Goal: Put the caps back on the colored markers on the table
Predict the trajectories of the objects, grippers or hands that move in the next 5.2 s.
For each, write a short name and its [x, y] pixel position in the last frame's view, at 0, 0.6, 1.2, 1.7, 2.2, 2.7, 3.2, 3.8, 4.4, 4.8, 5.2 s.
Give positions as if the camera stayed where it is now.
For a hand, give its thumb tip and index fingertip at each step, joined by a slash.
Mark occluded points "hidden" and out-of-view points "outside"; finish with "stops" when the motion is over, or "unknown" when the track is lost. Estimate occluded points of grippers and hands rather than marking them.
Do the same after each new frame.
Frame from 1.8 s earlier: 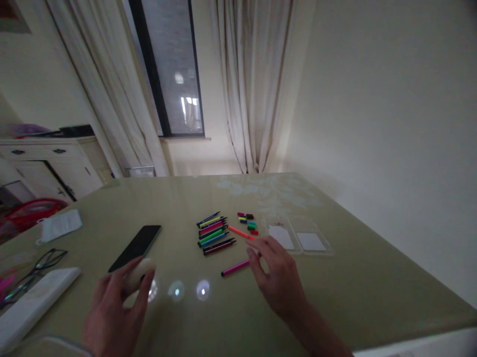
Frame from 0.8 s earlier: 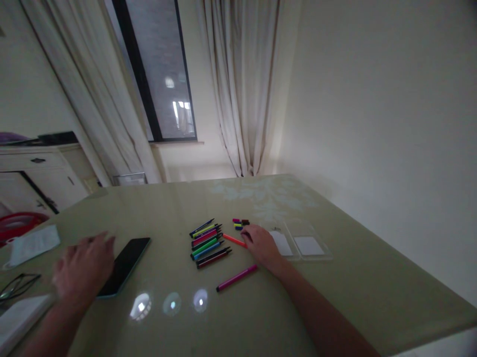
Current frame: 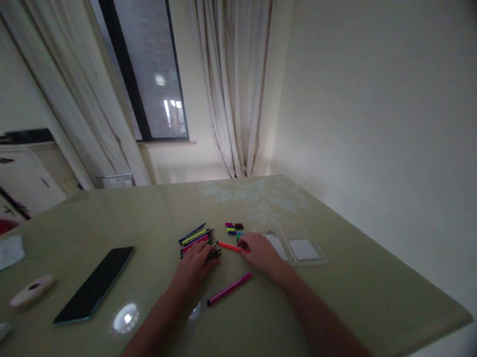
orange marker: [230, 247] [238, 236] [245, 277] [237, 280] stops
dark green marker: [197, 256] [197, 256] [197, 256] [197, 256] [201, 248] [214, 244] [212, 250] [215, 251] [220, 252] [220, 257] [229, 255]
dark green cap: [241, 240] [241, 240] [241, 240] [239, 240] [237, 233] [230, 234] [224, 244] [222, 248] [228, 250] [232, 250] [236, 251]
left hand: [217, 258]/[217, 253] [242, 287]/[240, 286] [240, 280]/[234, 277] [194, 243]/[196, 244] [197, 243]/[198, 247] [208, 243]/[210, 244] [214, 247]/[216, 247] [218, 251]/[219, 252] [220, 258]/[222, 258] [221, 259]/[219, 257] [227, 260]/[233, 253]
right hand: [244, 250]/[239, 248] [246, 238]/[242, 238] [241, 238]/[241, 238] [239, 241]/[237, 240] [234, 236]/[230, 234] [232, 234]/[230, 231] [227, 244]/[226, 240] [223, 248]/[224, 246] [219, 252]/[226, 256] [220, 253]/[227, 257] [244, 220]/[242, 230]

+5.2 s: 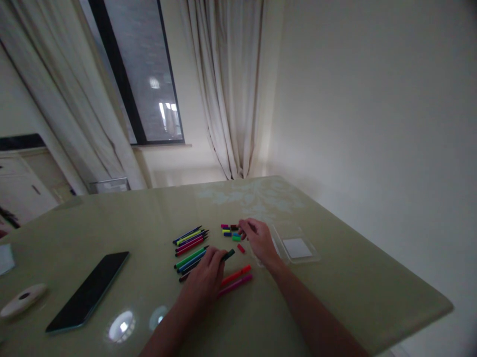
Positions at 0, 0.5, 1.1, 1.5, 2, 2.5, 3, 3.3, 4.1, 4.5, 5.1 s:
dark green marker: [224, 257] [219, 281] stops
bright green marker: [191, 257] [198, 251] [207, 245] [207, 247] [210, 250] [222, 272] [219, 278] stops
dark blue marker: [187, 234] [187, 234] [187, 234] [187, 234] [187, 234] [187, 234] [187, 234] [189, 234] [212, 240] [215, 244] [228, 267]
dark green cap: [231, 253] [235, 274] stops
bright green cap: [236, 239] [236, 239] [229, 236] [227, 239] [221, 247] [236, 266] [237, 271] stops
dark blue cap: [227, 235] [227, 235] [227, 235] [227, 235] [227, 235] [227, 235] [231, 241] [230, 242] [232, 232] [229, 239] [237, 264]
left hand: [223, 262]/[228, 255] [212, 258]/[215, 261] [200, 249]/[203, 246] [202, 251]/[205, 248] [209, 252]/[212, 251] [224, 270]/[224, 274] [181, 246]/[185, 239] [179, 242]/[182, 237] [199, 246]/[202, 241] [206, 249]/[206, 246] [227, 270]/[229, 269]
right hand: [239, 222]/[237, 231] [239, 237]/[238, 239] [232, 238]/[232, 236] [227, 240]/[229, 238] [224, 247]/[224, 246] [233, 234]/[229, 233] [233, 242]/[232, 241] [233, 243]/[232, 241] [231, 233]/[227, 231] [227, 238]/[224, 238] [244, 231]/[244, 234]

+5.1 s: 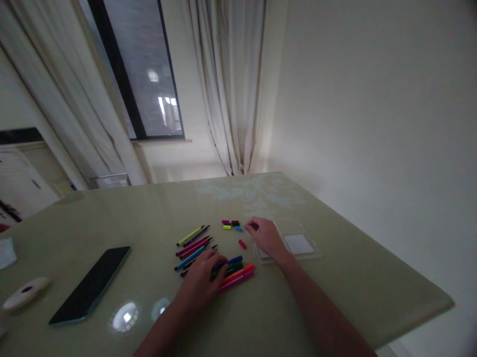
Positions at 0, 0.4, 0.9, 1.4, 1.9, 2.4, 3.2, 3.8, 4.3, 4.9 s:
red marker: [194, 250] [194, 250] [198, 242] [212, 244] [218, 245] [221, 247] [223, 268] stops
yellow marker: [190, 236] [190, 236] [190, 236] [190, 236] [190, 236] [190, 236] [190, 236] [183, 238] [202, 234] [206, 235]
red cap: [242, 244] [240, 243] [234, 232] [230, 237] [232, 238] [231, 242] [240, 262] stops
yellow cap: [227, 227] [227, 227] [227, 227] [227, 227] [227, 227] [227, 227] [232, 236] [234, 235] [229, 229] [226, 232]
left hand: [228, 265]/[230, 263] [215, 253]/[219, 250] [193, 246]/[196, 245] [206, 247]/[210, 246] [212, 249]/[217, 247] [217, 252]/[219, 253] [177, 243]/[180, 246] [172, 240]/[175, 243] [191, 234]/[189, 231] [196, 235]/[194, 233]
right hand: [245, 226]/[244, 229] [240, 241]/[240, 242] [233, 233]/[231, 232] [229, 239]/[228, 236] [230, 242]/[229, 238] [228, 248]/[229, 244] [234, 238]/[232, 239] [237, 238]/[231, 236] [231, 231]/[230, 227] [229, 233]/[228, 229]

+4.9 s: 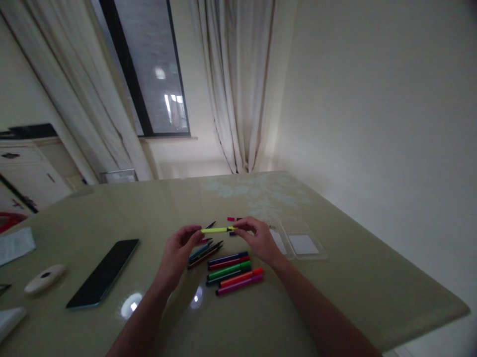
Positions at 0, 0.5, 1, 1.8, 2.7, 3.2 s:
yellow marker: [215, 230] [216, 230] [222, 235] [231, 259] stops
brown marker: [205, 257] [205, 257] [205, 257] [210, 247] [213, 238] [214, 239]
yellow cap: [232, 229] [232, 229] [235, 231] [244, 254] stops
brown cap: [240, 220] [240, 220] [240, 220] [240, 220] [243, 228] [243, 232]
left hand: [202, 230]/[200, 228] [205, 233]/[203, 229] [213, 240]/[211, 237] [204, 249]/[204, 250] [207, 242]/[208, 242] [208, 243]/[208, 242]
right hand: [235, 230]/[233, 226] [234, 231]/[233, 227] [235, 232]/[235, 229] [239, 237]/[237, 238] [245, 232]/[241, 227] [246, 234]/[242, 230]

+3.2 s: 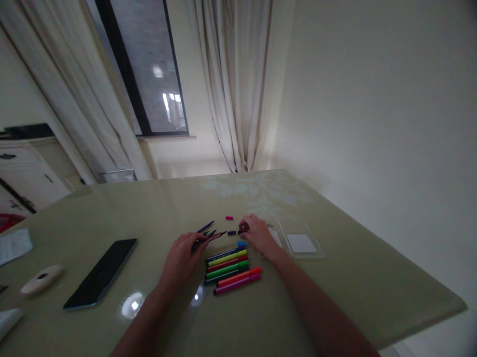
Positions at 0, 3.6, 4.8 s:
brown marker: [212, 238] [230, 243] [224, 248]
light blue marker: [196, 251] [196, 251] [201, 238]
brown cap: [241, 231] [243, 240] [239, 244]
light blue cap: [242, 244] hidden [228, 234]
left hand: [206, 242]/[207, 241] [228, 246]/[228, 235] [199, 241]/[201, 239]
right hand: [244, 233]/[240, 229] [241, 243]/[234, 237] [231, 235]/[229, 233]

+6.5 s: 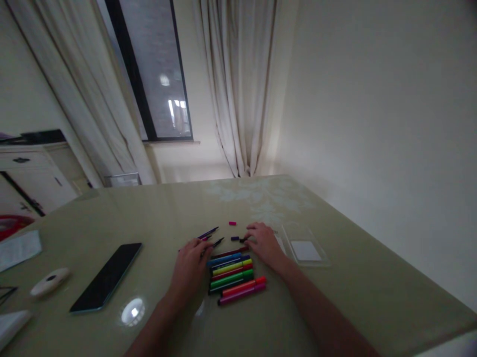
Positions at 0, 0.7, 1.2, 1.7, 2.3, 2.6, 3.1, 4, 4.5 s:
black marker: [213, 246] [217, 242] [223, 245] [227, 255] [231, 258] stops
dark purple marker: [207, 233] [207, 233] [207, 233] [207, 233] [205, 236] [213, 232] [222, 237] [217, 236] hidden
pink marker: [203, 239] [203, 239] [203, 239] [203, 239] [203, 239] [203, 239] [199, 240] [195, 242] [215, 238]
black cap: [243, 240] [237, 235] [235, 239] [239, 252] [244, 255] stops
dark purple cap: [235, 238] [235, 238] [235, 238] [235, 238] [237, 233] [238, 229] [236, 234] [230, 229] hidden
pink cap: [233, 223] [233, 223] [233, 223] [233, 223] [233, 223] [233, 223] [233, 223] [234, 225] [236, 232]
left hand: [211, 247]/[214, 248] [211, 246]/[212, 245] [215, 250]/[220, 249] [223, 257]/[226, 257] [195, 240]/[196, 238] [199, 236]/[199, 234] [209, 242]/[209, 240] [192, 241]/[193, 242] [207, 241]/[208, 240]
right hand: [248, 241]/[245, 239] [241, 236]/[238, 234] [239, 239]/[236, 239] [238, 245]/[239, 248] [241, 238]/[238, 240] [241, 232]/[239, 230] [240, 234]/[236, 233] [235, 226]/[235, 228] [236, 232]/[233, 231]

